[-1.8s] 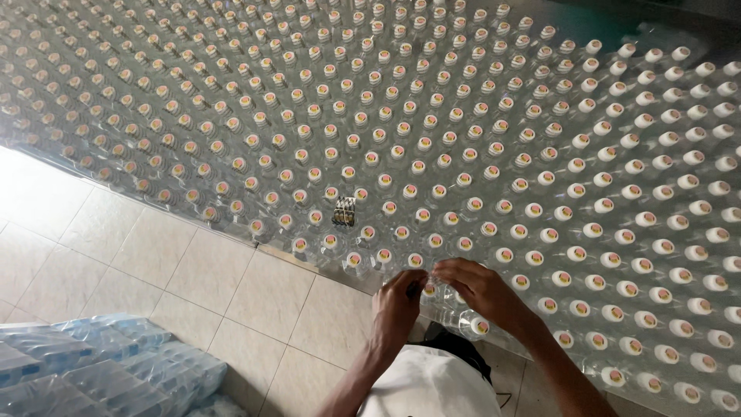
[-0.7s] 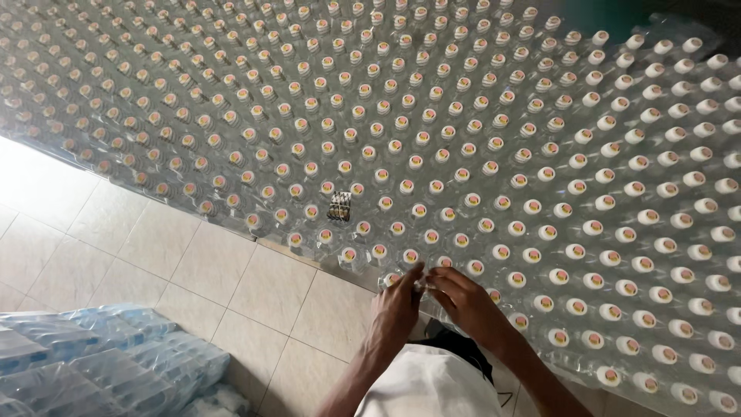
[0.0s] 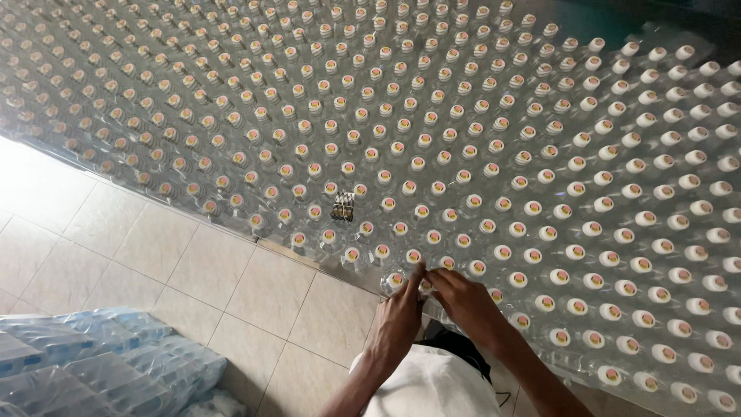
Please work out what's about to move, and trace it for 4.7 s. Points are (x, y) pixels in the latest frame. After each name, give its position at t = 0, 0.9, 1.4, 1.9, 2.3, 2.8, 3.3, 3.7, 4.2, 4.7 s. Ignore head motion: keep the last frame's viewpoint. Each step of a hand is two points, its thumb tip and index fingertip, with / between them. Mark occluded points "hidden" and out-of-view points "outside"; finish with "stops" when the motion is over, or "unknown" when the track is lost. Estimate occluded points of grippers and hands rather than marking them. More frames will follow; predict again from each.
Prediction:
stack of printed plastic cap seals: hidden (411, 303) (409, 311) (440, 285) (450, 290) (445, 289) (446, 295) (447, 299) (447, 305) (447, 310)
clear plastic cap seal: hidden hidden (431, 277) (474, 286) (473, 289) (471, 283) (467, 284) (460, 293) stops
left hand: (413, 302)/(423, 261) (401, 270)/(440, 272) (424, 275)/(431, 283) (470, 281)/(473, 281) (467, 286)/(469, 283) (463, 281)/(464, 276) (459, 293)/(461, 276) (467, 299)/(457, 276) stops
right hand: (435, 294)/(424, 274) (423, 292)/(424, 292) (441, 279)/(446, 260) (487, 289)/(476, 270) (483, 292)/(473, 280) (481, 287)/(475, 284) (476, 287)/(472, 286) (474, 292)/(464, 288) (470, 295)/(462, 290) (480, 292)/(461, 279)

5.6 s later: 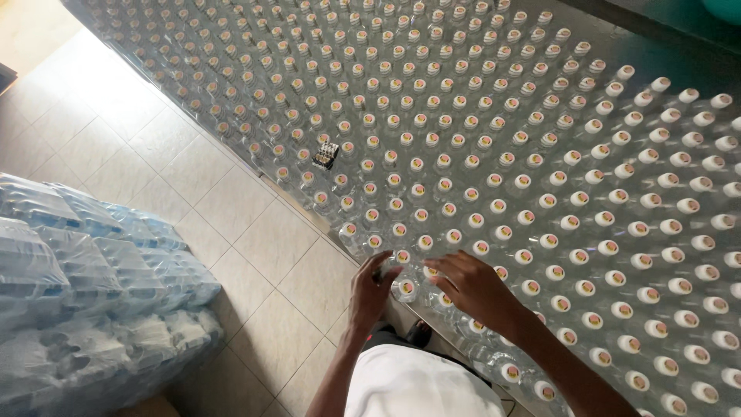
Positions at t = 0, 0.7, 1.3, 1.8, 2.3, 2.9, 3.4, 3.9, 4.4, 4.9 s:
stack of printed plastic cap seals: (377, 277) (395, 302) (375, 286) (366, 263) (365, 264) (399, 235) hidden hidden hidden (384, 240)
clear plastic cap seal: hidden hidden (400, 259) (398, 265) (391, 274) (427, 243) (434, 228) (426, 236) (427, 238) hidden
left hand: (402, 268)/(393, 250) (388, 265)/(425, 272) (379, 249)/(407, 263) (392, 264)/(398, 264) (388, 269)/(391, 272) (421, 243)/(430, 239) (426, 227)/(432, 227) (416, 244)/(427, 238) (418, 246)/(432, 226) (377, 204)/(411, 220)
right hand: (430, 278)/(422, 263) (404, 293)/(404, 285) (412, 263)/(418, 259) (403, 269)/(411, 261) (399, 282)/(402, 261) (431, 253)/(429, 245) (438, 234)/(439, 232) (434, 243)/(437, 244) (434, 246)/(435, 244) (420, 243)/(420, 236)

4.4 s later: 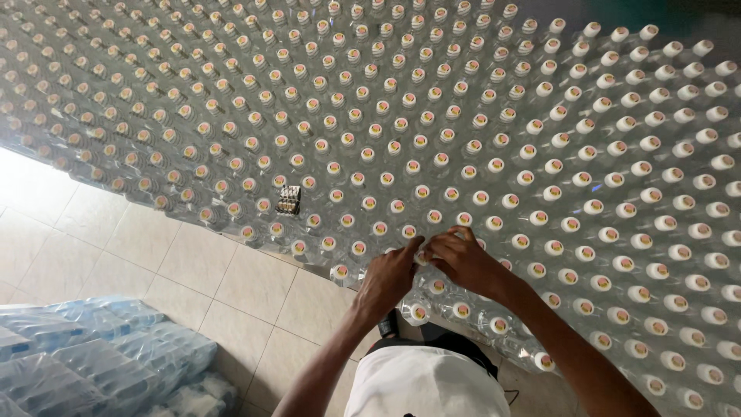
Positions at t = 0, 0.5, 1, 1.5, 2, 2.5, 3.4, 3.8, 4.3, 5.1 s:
stack of printed plastic cap seals: hidden (382, 279) (386, 300) (367, 289) (372, 290) (389, 297) (383, 306) (385, 315) (392, 319) (373, 337)
clear plastic cap seal: hidden hidden hidden (399, 277) (402, 284) (421, 295) (414, 303) (416, 313) (419, 315) hidden
left hand: (416, 269)/(423, 243) (363, 245)/(402, 247) (372, 261)/(408, 264) (388, 281)/(397, 272) (402, 284)/(400, 274) (418, 295)/(422, 287) (404, 300)/(409, 294) (407, 311)/(412, 308) (419, 323)/(418, 304) (355, 306)/(401, 294)
right hand: (430, 262)/(430, 259) (420, 271)/(417, 263) (391, 296)/(389, 288) (406, 279)/(408, 260) (409, 285)/(395, 269) (425, 301)/(420, 289) (422, 308)/(420, 308) (428, 317)/(422, 316) (427, 327)/(423, 302) (380, 338)/(378, 313)

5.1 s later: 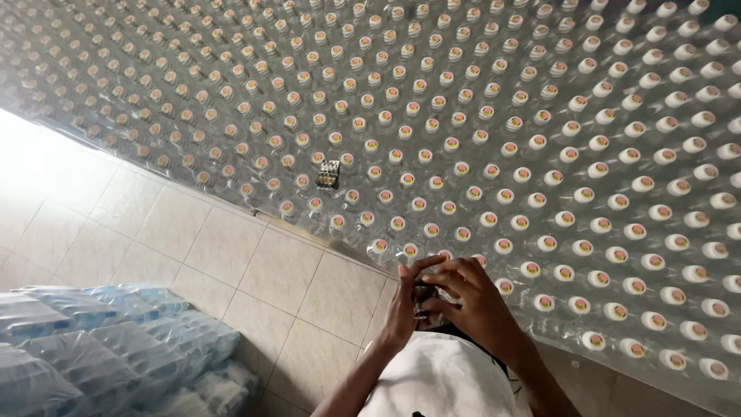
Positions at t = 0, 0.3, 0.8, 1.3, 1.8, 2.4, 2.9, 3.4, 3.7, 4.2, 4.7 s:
stack of printed plastic cap seals: (420, 300) (415, 304) (438, 294) (438, 289) (417, 269) (465, 232) hidden hidden hidden hidden (456, 207)
clear plastic cap seal: hidden hidden hidden (457, 274) (449, 265) (505, 232) (495, 204) (491, 213) stops
left hand: (403, 267)/(446, 261) (401, 270)/(443, 262) (431, 265)/(465, 266) (450, 279)/(471, 267) (441, 262)/(454, 262) (494, 229)/(499, 224) (486, 206)/(491, 203) (485, 226)/(492, 213) (484, 227)/(486, 214) (487, 230)/(491, 198) (491, 205)/(478, 186)
right hand: (425, 304)/(424, 279) (419, 303)/(422, 297) (448, 290)/(441, 287) (461, 278)/(464, 260) (460, 265)/(456, 241) (517, 239)/(510, 232) (508, 208)/(507, 206) (501, 219)/(500, 220) (501, 221)/(497, 219) (499, 222)/(492, 208) (502, 231)/(494, 205)

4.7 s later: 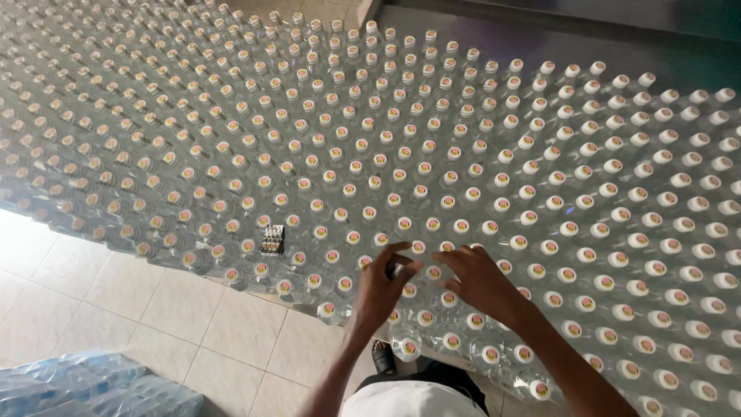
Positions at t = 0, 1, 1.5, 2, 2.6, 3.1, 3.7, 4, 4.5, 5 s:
stack of printed plastic cap seals: (391, 270) (381, 324) (383, 331) (412, 327) (425, 293) (418, 249) hidden hidden hidden hidden
clear plastic cap seal: hidden hidden hidden hidden (454, 276) (449, 246) (444, 232) (444, 233) (443, 243) (442, 242)
left hand: (423, 268)/(412, 247) (366, 285)/(400, 291) (374, 290)/(411, 292) (418, 290)/(442, 303) (447, 282)/(452, 276) (454, 253)/(450, 240) (438, 236)/(442, 228) (436, 235)/(442, 228) (443, 255)/(446, 234) (443, 257)/(445, 220)
right hand: (444, 285)/(434, 259) (379, 323)/(382, 310) (392, 324)/(388, 316) (425, 317)/(424, 311) (459, 281)/(459, 258) (458, 249)/(451, 239) (455, 233)/(448, 231) (457, 237)/(452, 233) (451, 251)/(447, 244) (456, 258)/(446, 247)

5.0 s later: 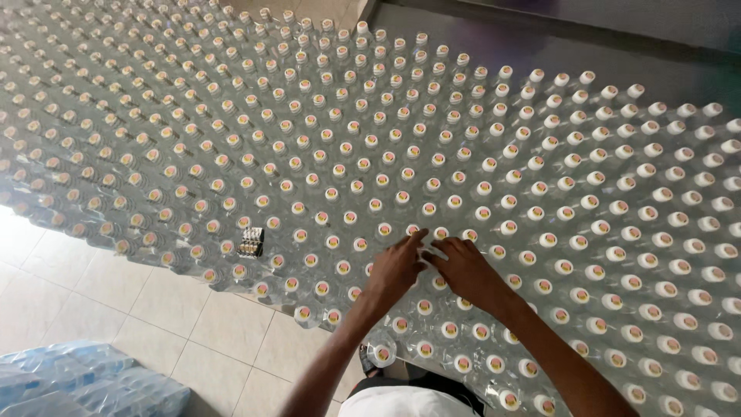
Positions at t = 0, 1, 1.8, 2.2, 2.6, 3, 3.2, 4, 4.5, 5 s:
stack of printed plastic cap seals: hidden (360, 324) (388, 348) (382, 349) (372, 334) (372, 325) (372, 322) hidden hidden hidden
left hand: (423, 268)/(426, 231) (344, 289)/(383, 289) (398, 315)/(414, 322) (385, 316)/(407, 314) (400, 323)/(398, 314) (397, 316)/(395, 309) (395, 314)/(394, 307) (392, 320)/(396, 318) (390, 327)/(393, 324) (388, 335)/(395, 323)
right hand: (437, 268)/(427, 258) (390, 318)/(388, 304) (406, 347)/(402, 327) (418, 323)/(406, 313) (415, 321)/(407, 313) (409, 322)/(406, 317) (407, 320)/(406, 317) (405, 325)/(409, 322) (405, 326)/(410, 324) (405, 331)/(406, 327)

